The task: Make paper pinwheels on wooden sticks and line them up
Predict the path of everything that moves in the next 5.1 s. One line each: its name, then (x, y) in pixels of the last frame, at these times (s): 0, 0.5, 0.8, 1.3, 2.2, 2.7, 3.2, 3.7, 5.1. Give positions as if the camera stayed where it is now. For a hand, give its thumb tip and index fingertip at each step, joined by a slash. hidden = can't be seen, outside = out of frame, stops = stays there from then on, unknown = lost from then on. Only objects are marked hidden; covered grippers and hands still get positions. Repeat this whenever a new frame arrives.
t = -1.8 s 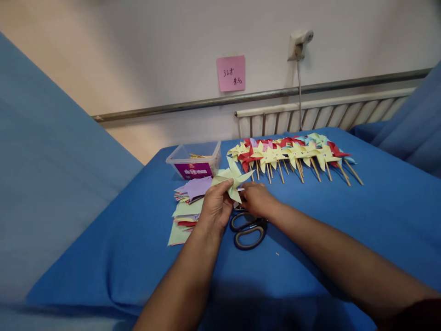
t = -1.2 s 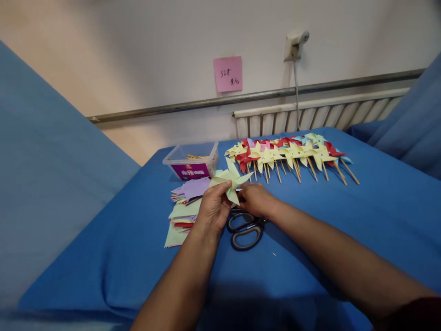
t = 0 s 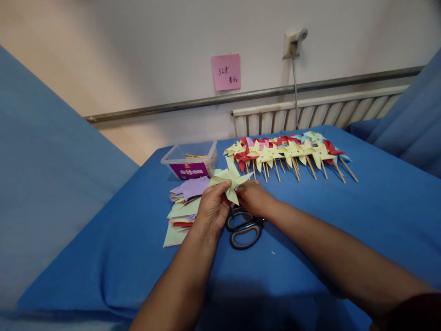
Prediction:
light green paper pinwheel: (232, 181) (231, 181) (231, 181) (230, 179) (236, 181) (238, 182) (240, 182) stops
left hand: (234, 182)/(232, 175) (234, 181)/(232, 176) (233, 182)/(231, 176) (232, 181)/(231, 176) (238, 183)/(236, 181) (242, 183)/(240, 181) stops
right hand: (238, 199)/(234, 200) (237, 191)/(238, 196) (237, 192)/(237, 195) (236, 187)/(238, 193) (255, 199)/(260, 201) (264, 193)/(262, 194) (267, 198)/(267, 201) (269, 200)/(266, 202) (266, 198)/(267, 199)

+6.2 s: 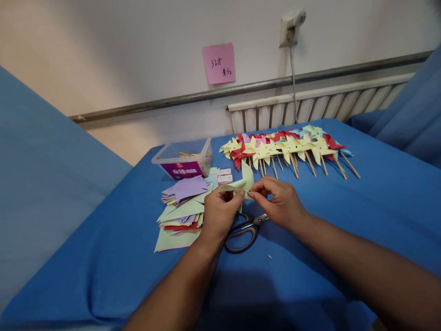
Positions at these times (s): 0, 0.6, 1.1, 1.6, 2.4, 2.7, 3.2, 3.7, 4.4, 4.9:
light green paper pinwheel: (241, 185) (243, 185) (245, 184) (248, 186) (248, 187) (248, 187) (249, 187) (249, 186) (244, 178) (233, 178)
left hand: (246, 191)/(243, 189) (246, 192)/(242, 193) (243, 194)/(242, 191) (247, 195)/(245, 194) (246, 195)/(244, 196) (246, 195)/(244, 196) (247, 196)/(245, 198) (249, 193)/(245, 193) (253, 191)/(250, 184) (239, 185)/(241, 183)
right hand: (252, 194)/(253, 196) (253, 193)/(253, 196) (252, 194)/(252, 195) (250, 194)/(256, 176) (251, 194)/(253, 194) (251, 194)/(253, 194) (251, 193)/(253, 194) (249, 193)/(251, 194) (255, 184)/(252, 184) (240, 203)/(235, 187)

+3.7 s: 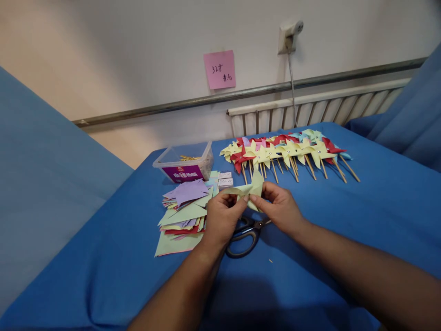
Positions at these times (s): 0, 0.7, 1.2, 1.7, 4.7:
light green paper pinwheel: (251, 189) (245, 182) (235, 182) (244, 194) (256, 209)
left hand: (250, 197)/(247, 196) (254, 195)/(251, 187) (241, 189)/(242, 187) (248, 193)/(246, 192) (267, 205)/(264, 210)
right hand: (250, 197)/(252, 198) (256, 188)/(254, 188) (242, 206)/(237, 191) (252, 190)/(254, 186) (189, 153)/(188, 153)

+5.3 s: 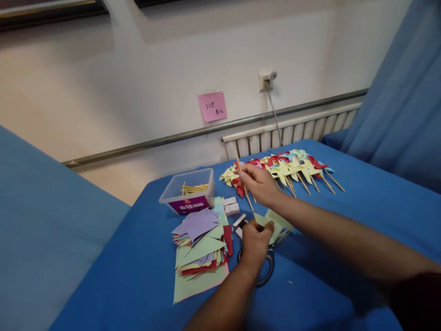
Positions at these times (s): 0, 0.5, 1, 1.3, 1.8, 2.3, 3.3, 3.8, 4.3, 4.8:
light green paper pinwheel: (272, 224) (257, 196) stops
wooden stick: (245, 188) (275, 201) (272, 220) (272, 223) (271, 224) (271, 222) (273, 224) (271, 221) stops
left hand: (274, 222)/(274, 223) (260, 199)/(254, 198) stops
right hand: (237, 171)/(233, 173) (271, 192)/(267, 186) (263, 203)/(262, 209) (262, 206)/(262, 214) (263, 207)/(262, 215) (263, 207)/(264, 213) (261, 211)/(265, 213) (263, 207)/(265, 211) (263, 210)/(264, 210) (262, 211)/(265, 211)

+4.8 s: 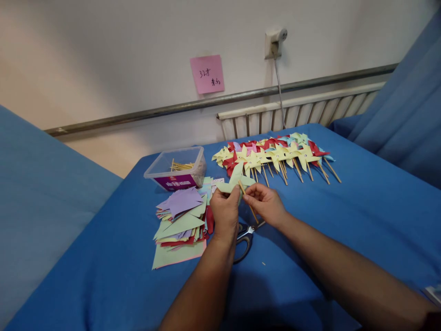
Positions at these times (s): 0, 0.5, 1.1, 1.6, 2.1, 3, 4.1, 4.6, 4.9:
wooden stick: (249, 206) (249, 206) (250, 205) (250, 205) (250, 204) (248, 199) (247, 197) (247, 196) (245, 192)
right hand: (242, 197)/(247, 197) (241, 198)/(248, 198) (242, 197)/(247, 198) (242, 197)/(248, 199) (243, 197)/(247, 197) (246, 195)/(241, 185) stops

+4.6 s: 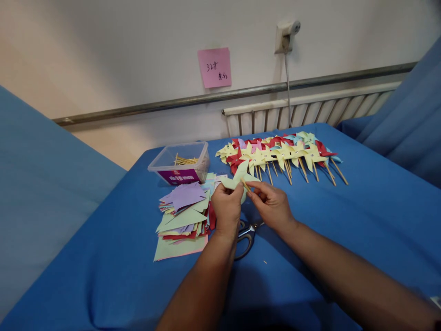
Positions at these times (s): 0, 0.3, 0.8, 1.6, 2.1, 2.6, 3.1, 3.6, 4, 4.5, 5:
light green paper pinwheel: (240, 179) (240, 179) (240, 178) (242, 175) (252, 172) (244, 179) (244, 180) stops
wooden stick: (250, 193) (248, 189) (245, 185) (248, 182) (259, 200) (256, 205) (252, 207) (250, 208) (250, 212) (249, 212) (249, 209)
left hand: (243, 182)/(238, 182) (244, 182)/(238, 181) (243, 182)/(237, 182) (246, 183)/(239, 179) (235, 179)/(229, 176) (244, 181)/(240, 181) (243, 182)/(239, 182) (245, 182)/(245, 181) (246, 182)/(244, 180) stops
right hand: (250, 193)/(245, 184) (251, 193)/(244, 185) (250, 193)/(242, 184) (254, 187)/(253, 189) (251, 183)/(253, 188) (246, 190)/(247, 192) (243, 195)/(244, 190) (249, 190)/(252, 183) (254, 183)/(253, 183) (258, 182)/(254, 177) (258, 182)/(254, 180)

